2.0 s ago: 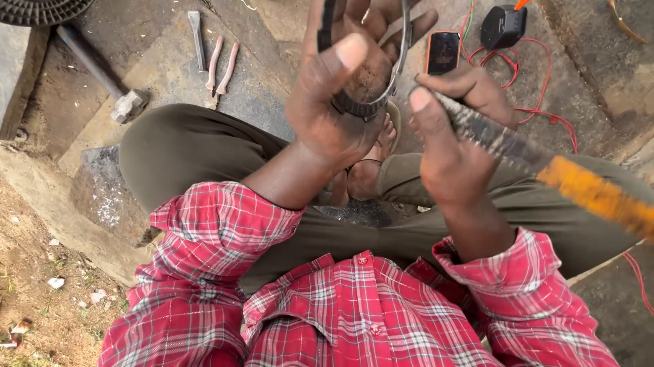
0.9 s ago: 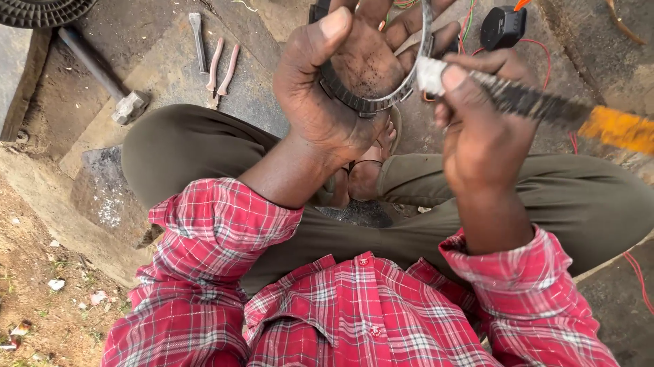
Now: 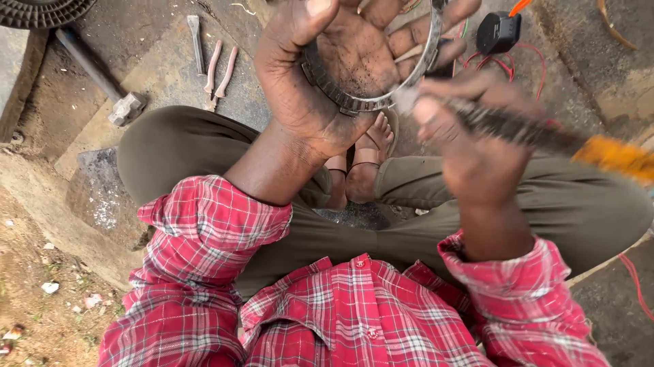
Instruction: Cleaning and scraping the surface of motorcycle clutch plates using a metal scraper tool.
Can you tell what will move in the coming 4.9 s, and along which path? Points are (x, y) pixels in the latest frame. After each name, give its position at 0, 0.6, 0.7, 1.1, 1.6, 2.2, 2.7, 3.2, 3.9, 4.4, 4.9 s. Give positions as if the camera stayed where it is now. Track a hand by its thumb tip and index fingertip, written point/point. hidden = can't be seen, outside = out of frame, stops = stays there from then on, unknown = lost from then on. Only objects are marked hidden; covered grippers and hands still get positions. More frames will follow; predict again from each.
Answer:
black and silver clutch plate ring: (371, 38) (360, 41) (357, 42) (350, 39) (350, 36) (382, 40) (373, 39) (358, 41) (361, 38) (353, 42) (369, 38)
orange and black hacksaw blade scraper: (542, 138) (537, 118) (513, 145) (532, 112) (534, 108) (435, 225) (435, 226) (431, 224) (431, 225) (425, 225) (449, 213)
left hand: (318, 15)/outside (312, 30)/outside (311, 30)/outside (306, 37)/outside (299, 27)/outside (273, 65)/(298, 47) (279, 42)/(322, 11) (308, 30)/outside (317, 23)/outside (310, 29)/(376, 7) (313, 18)/(393, 1)
right hand: (431, 100)/(436, 92) (428, 97)/(431, 92) (408, 110)/(410, 106) (423, 93)/(426, 88) (422, 99)/(420, 98) (382, 124)/(387, 117) (382, 123)/(386, 120) (374, 124)/(380, 124) (371, 119)/(377, 123) (360, 116)/(369, 120) (398, 104)/(404, 98)

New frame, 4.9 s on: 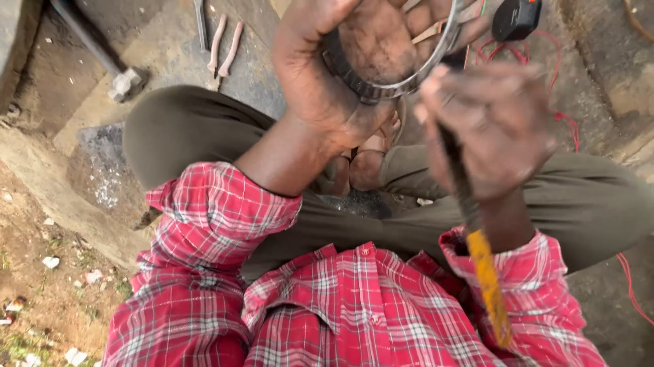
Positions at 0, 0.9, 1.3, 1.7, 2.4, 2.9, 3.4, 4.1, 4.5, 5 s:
black and silver clutch plate ring: (390, 25) (407, 39) (405, 44) (394, 36) (394, 38) (390, 42) (390, 36) (398, 39) (388, 35) (388, 35)
orange and black hacksaw blade scraper: (469, 209) (587, 145) (595, 140) (549, 163) (559, 147) (547, 166) (571, 137) (536, 184) (527, 183) (549, 155)
left hand: (334, 2)/outside (343, 14)/(415, 18) (342, 3)/outside (332, 4)/outside (336, 31)/outside (320, 26)/outside (325, 38)/(395, 8) (323, 32)/outside (328, 34)/(397, 5) (325, 25)/(390, 9)
right hand: (421, 95)/(428, 88) (478, 75)/(485, 77) (462, 100)/(469, 87) (416, 113)/(424, 103) (441, 78)/(450, 75) (435, 82)/(451, 83) (463, 76)/(461, 70) (418, 107)/(429, 97) (415, 99)/(424, 96) (429, 99)/(435, 96)

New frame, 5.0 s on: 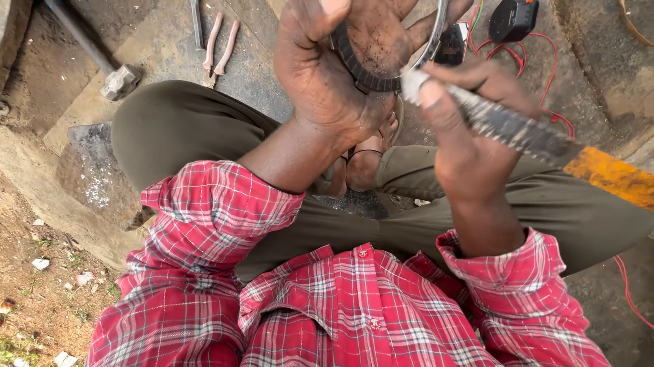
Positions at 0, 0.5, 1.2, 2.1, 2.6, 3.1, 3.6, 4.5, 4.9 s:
black and silver clutch plate ring: (389, 22) (396, 29) (405, 29) (458, 18) (413, 31) (393, 27) (393, 29) (398, 30) (397, 33)
orange and black hacksaw blade scraper: (549, 146) (564, 133) (562, 157) (559, 120) (556, 105) (563, 143) (565, 141) (516, 188) (578, 119)
left hand: (325, 10)/outside (327, 11)/outside (345, 11)/(401, 4) (435, 53)/(468, 8) (397, 21)/(447, 8) outside outside (331, 18)/outside (346, 9)/(403, 5)
right hand: (429, 89)/(435, 87) (434, 95)/(437, 91) (457, 59)/(479, 53) (445, 87)/(457, 86) (435, 84)/(452, 79) (452, 69)/(464, 72) (451, 68)/(462, 65) (409, 105)/(421, 100) (457, 71)/(464, 58)

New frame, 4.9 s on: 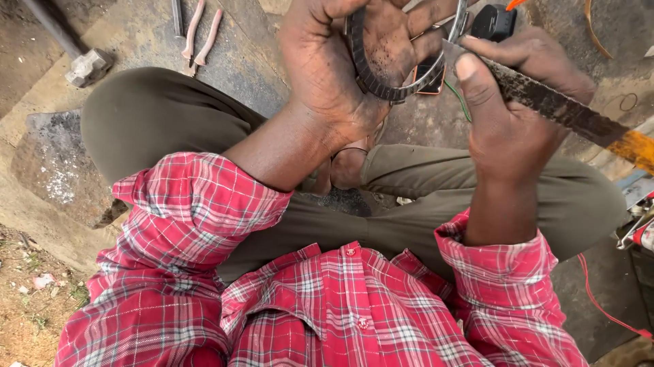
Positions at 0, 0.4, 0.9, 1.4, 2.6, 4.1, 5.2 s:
black and silver clutch plate ring: (407, 25) (416, 38) (422, 42) (418, 29) (416, 32) (420, 26) (424, 24)
orange and black hacksaw blade scraper: (582, 120) (603, 105) (608, 109) (566, 161) (535, 181) (539, 158) (535, 190)
left hand: outside outside outside outside outside (391, 8)/(394, 37) outside
right hand: (464, 68)/(470, 55) (462, 103)/(472, 79) (465, 110)/(475, 87) (488, 56)/(503, 43) (433, 86)/(453, 73) (424, 79)/(443, 75) (429, 101)/(435, 96)

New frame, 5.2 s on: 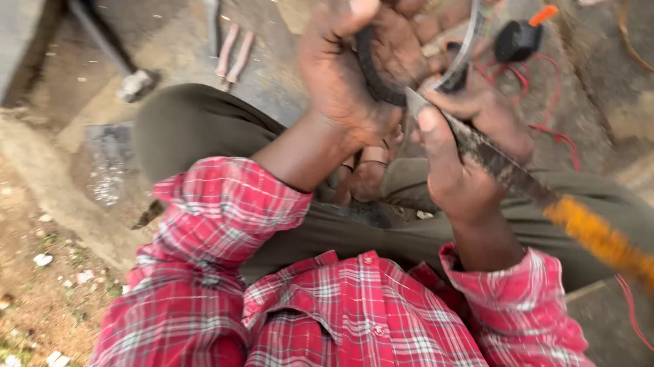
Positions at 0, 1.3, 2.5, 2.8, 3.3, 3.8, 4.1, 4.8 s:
black and silver clutch plate ring: (418, 33) (395, 29) (399, 36) (409, 30) (410, 36) (408, 31) (410, 37) (394, 26)
orange and black hacksaw blade scraper: (533, 191) (590, 111) (525, 160) (523, 175) (556, 171) (567, 145) (546, 158) (553, 165)
left hand: (322, 2)/outside (326, 7)/outside (375, 4)/(417, 0) (373, 5)/(420, 8) (366, 11)/(430, 4) (354, 15)/(415, 2) (361, 9)/outside (338, 1)/(395, 2)
right hand: (425, 106)/(432, 101) (477, 59)/(473, 60) (420, 82)/(435, 82) (430, 92)/(445, 75) (466, 68)/(475, 71) (476, 69)/(482, 54) (424, 93)/(434, 79) (429, 102)/(436, 91)

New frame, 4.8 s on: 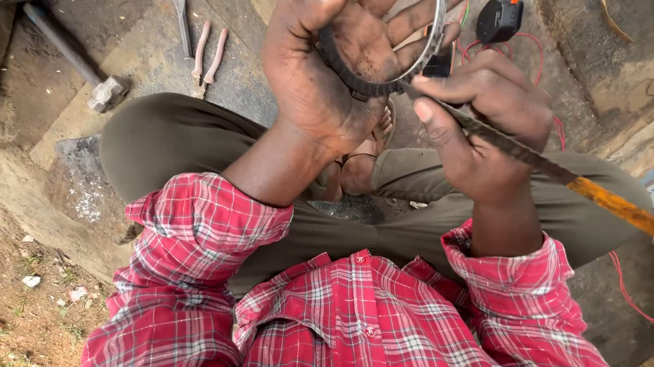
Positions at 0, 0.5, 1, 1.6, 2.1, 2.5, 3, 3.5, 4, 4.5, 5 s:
black and silver clutch plate ring: (380, 25) (388, 33) (392, 34) (389, 35) (389, 31) (388, 28) (388, 30) (385, 28) (402, 9) outside outside
orange and black hacksaw blade scraper: (550, 168) (557, 158) (562, 142) (558, 145) (549, 141) (587, 111) (581, 107) (588, 134) (638, 49) (523, 154) (503, 141)
left hand: (321, 1)/(380, 0) (332, 9)/(392, 11) (335, 10)/outside (338, 10)/outside (345, 6)/outside outside outside outside outside outside outside
right hand: (420, 104)/(428, 92) (417, 102)/(429, 93) (426, 98)/(427, 89) (435, 82)/(440, 70) (421, 96)/(424, 79) (465, 65)/(481, 47) (449, 91)/(451, 77) (473, 64)/(479, 60) (543, 45)/(526, 30) (431, 56)/(455, 42) (445, 44)/(452, 35)

